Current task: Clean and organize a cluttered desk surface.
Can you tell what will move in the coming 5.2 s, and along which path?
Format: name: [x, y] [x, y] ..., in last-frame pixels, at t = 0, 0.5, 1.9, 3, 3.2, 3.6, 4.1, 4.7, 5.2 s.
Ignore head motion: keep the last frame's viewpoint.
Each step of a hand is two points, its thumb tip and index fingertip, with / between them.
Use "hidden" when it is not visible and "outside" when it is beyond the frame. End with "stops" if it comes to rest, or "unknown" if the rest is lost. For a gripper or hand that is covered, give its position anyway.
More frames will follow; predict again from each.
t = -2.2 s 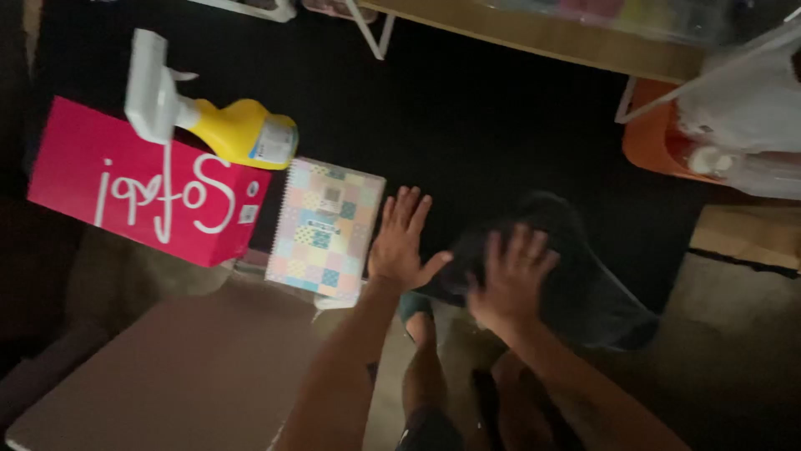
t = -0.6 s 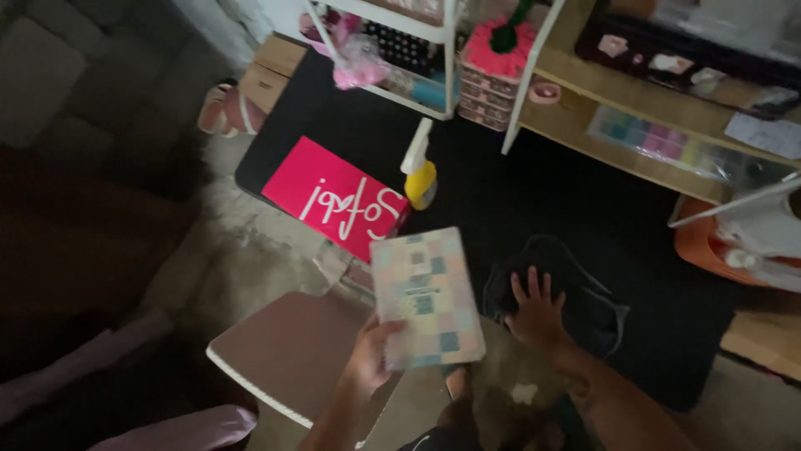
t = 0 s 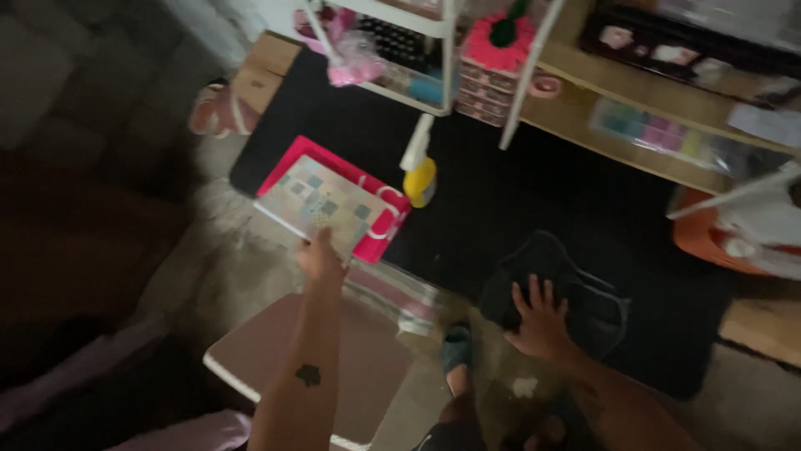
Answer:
dark gray cleaning cloth: [559, 298] [531, 289] [736, 143] outside outside outside outside [673, 321] [661, 349]
pastel patchwork spiral notebook: [320, 205] [338, 194] stops
clear plastic case: [732, 15] [732, 15] outside [740, 29] [748, 93] outside [732, 338] [616, 367] [615, 307]
left hand: [325, 227]/[321, 222] [358, 244]/[330, 239] outside [742, 5]/outside [794, 89]/[800, 52] outside outside [658, 411]/[656, 374] [607, 394]/[642, 367]
right hand: [504, 335]/[516, 283] [525, 292]/[529, 285] [725, 188]/[730, 182] outside outside outside outside [654, 345]/[653, 342] [630, 351]/[636, 328]

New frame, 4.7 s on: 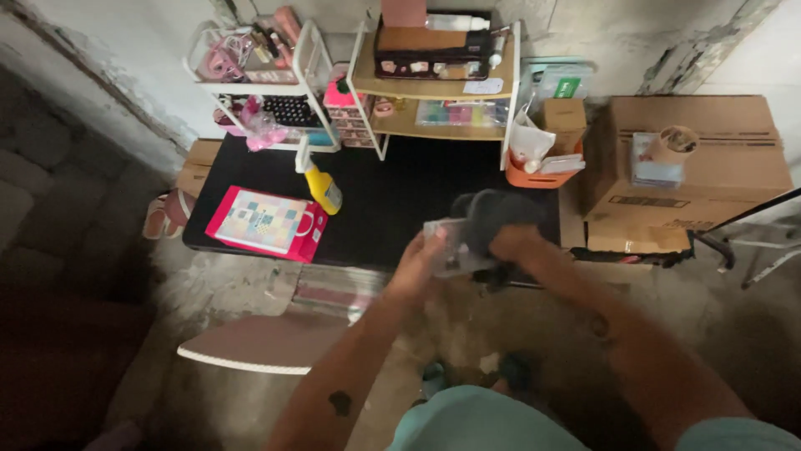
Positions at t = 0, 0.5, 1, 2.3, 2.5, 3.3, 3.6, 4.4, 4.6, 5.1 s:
dark gray cleaning cloth: [498, 223] [494, 241] [529, 202] [550, 236] [550, 250] [553, 236] [555, 225] [546, 234] [535, 251] [572, 255]
clear plastic case: [453, 247] [453, 225] [495, 218] [555, 199] [566, 197] [550, 224] [533, 202] [541, 229] [523, 222] [524, 225]
left hand: [439, 228]/[451, 224] [408, 227]/[432, 215] [472, 215]/[463, 195] [554, 180]/[528, 161] [575, 199]/[536, 170] [534, 261]/[541, 200] [512, 218]/[462, 208] [533, 227]/[488, 213] [509, 224]/[473, 216] [510, 223]/[489, 212]
right hand: [495, 243]/[497, 244] [477, 249]/[477, 234] [516, 231]/[513, 226] [547, 220]/[522, 222] [546, 214]/[518, 221] [543, 214]/[530, 216] [552, 216]/[543, 213] [536, 216]/[534, 217] [540, 250]/[537, 251] [582, 258]/[580, 262]

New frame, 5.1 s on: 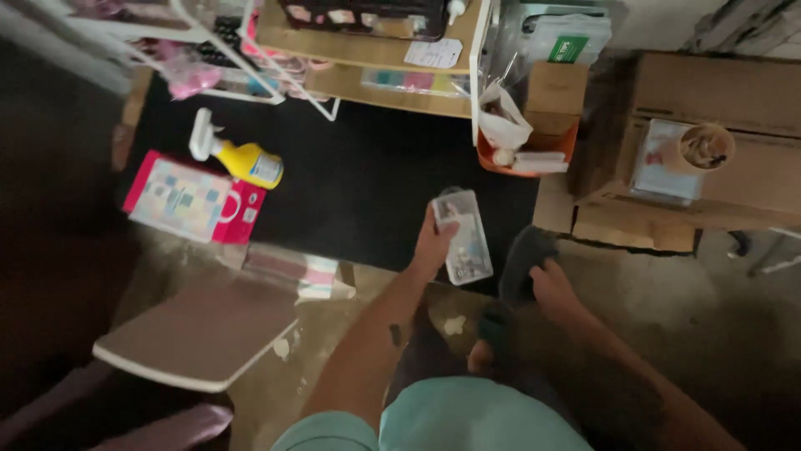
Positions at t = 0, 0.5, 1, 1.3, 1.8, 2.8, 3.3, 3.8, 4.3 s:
dark gray cleaning cloth: [526, 261] [497, 269] [489, 212] [476, 204] [468, 217] [469, 226] [472, 227] [483, 264] [500, 290]
black box with tan top and pink block: [365, 15] [365, 15] [365, 15] outside outside outside [327, 17] [355, 201] [364, 244]
slim white bottle: outside outside outside outside outside outside outside [371, 175] [376, 227]
left hand: [454, 223]/[437, 200] [458, 231]/[446, 218] [344, 79]/[337, 72] outside outside/[303, 0] outside [227, 19]/[234, 22] [274, 202]/[272, 194] [310, 248]/[311, 240]
right hand: [534, 268]/[533, 269] [509, 265]/[506, 262] [503, 221]/[496, 211] [496, 210]/[490, 204] [481, 213]/[473, 211] [482, 223]/[474, 224] [493, 222]/[497, 214] [504, 267]/[496, 247] [516, 291]/[511, 290]

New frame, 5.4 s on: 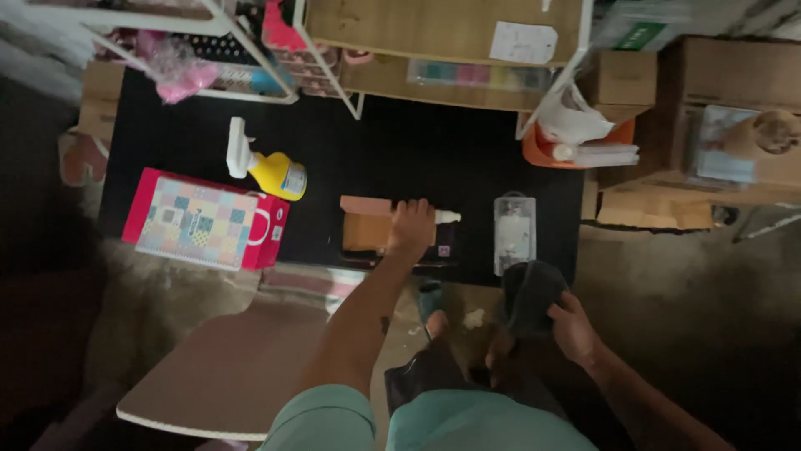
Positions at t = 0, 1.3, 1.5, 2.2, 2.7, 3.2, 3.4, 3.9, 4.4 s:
dark gray cleaning cloth: [532, 297] [678, 207] [685, 190] [659, 251] [703, 262] [725, 265] [672, 236] [727, 260] [702, 288]
slim white bottle: [438, 215] [706, 256] [708, 249] [768, 252] [765, 272] [750, 272] [737, 280] [709, 298] hidden
left hand: [427, 223]/[426, 207] [694, 258]/[701, 261] [697, 253]/[702, 261] [763, 266]/[748, 250] [778, 274]/[743, 267] [752, 278]/[729, 268] [716, 287]/[715, 275] [709, 306]/[691, 290] [703, 303]/[705, 291]
right hand: [548, 303]/[540, 289] [700, 196]/[694, 183] [672, 215]/[686, 194] [665, 242]/[665, 232] [687, 269]/[691, 268] [695, 290]/[691, 276] [675, 236]/[674, 238] [722, 249]/[710, 258] [733, 254]/[717, 248]

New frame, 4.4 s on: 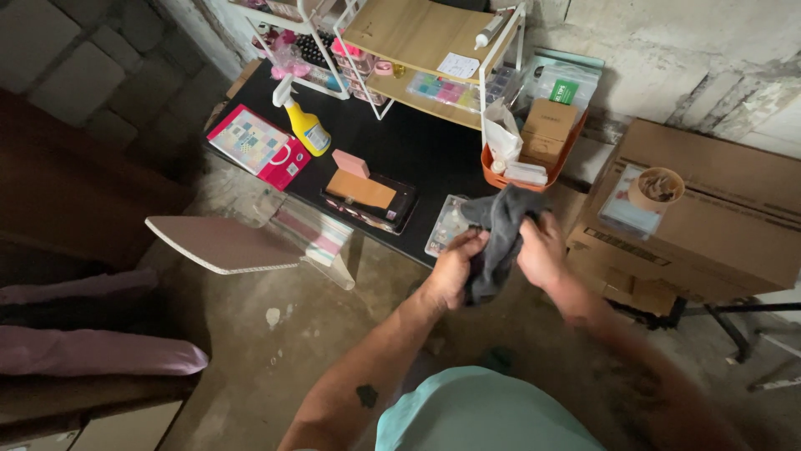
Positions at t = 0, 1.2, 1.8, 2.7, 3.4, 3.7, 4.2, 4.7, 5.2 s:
dark gray cleaning cloth: [501, 238] [508, 259] [514, 278] [522, 288] [533, 296] [567, 241] [518, 245] [539, 232] [536, 262]
slim white bottle: hidden [491, 236] [494, 220] [487, 210] stops
white nozzle tube with red end: [491, 29] [491, 29] [491, 29] [491, 29] [482, 14] [446, 51] [516, 195] [518, 209] [513, 237]
left hand: [484, 233]/[497, 235] [492, 246]/[485, 226] [498, 225]/[497, 212] [476, 88]/[466, 81] [475, 37]/[471, 30] [465, 75]/[458, 54] [511, 212]/[515, 198] [507, 234]/[515, 213] [509, 253]/[522, 244]
right hand: [522, 215]/[514, 210] [490, 272]/[491, 270] [527, 273]/[526, 282] [547, 284]/[539, 287] [553, 299]/[547, 298] [581, 238]/[574, 233] [519, 242]/[525, 231] [524, 247]/[523, 238] [535, 254]/[529, 253]

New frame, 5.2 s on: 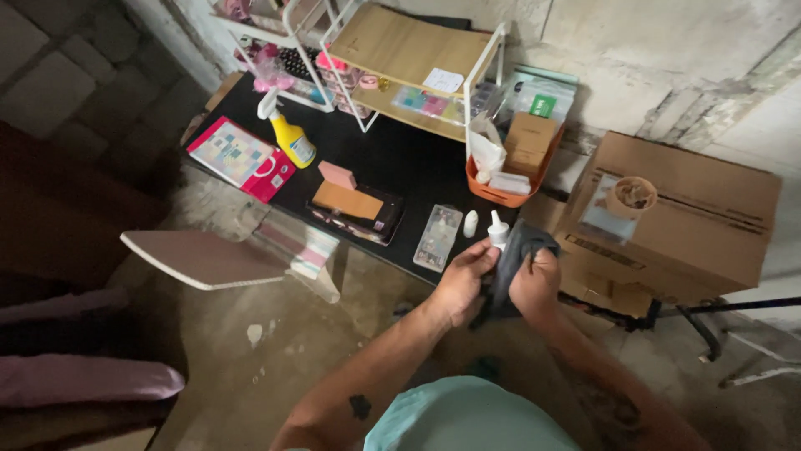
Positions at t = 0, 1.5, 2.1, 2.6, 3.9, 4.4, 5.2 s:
dark gray cleaning cloth: [519, 261] [385, 210] [398, 210] [467, 222] [539, 243] [532, 202] [571, 234]
white nozzle tube with red end: [498, 233] [332, 204] [370, 203] [453, 201] [528, 221] [514, 191] [522, 147]
left hand: [494, 251]/[506, 243] [339, 214]/[339, 193] [366, 210]/[376, 200] [443, 213]/[455, 204] [541, 236]/[537, 208] [533, 202]/[539, 182] [527, 153]/[531, 139]
right hand: [518, 253]/[512, 253] [387, 210]/[384, 206] [398, 209]/[392, 205] [449, 249]/[449, 237] [547, 264]/[543, 261] [530, 221]/[527, 207] [592, 220]/[584, 241]

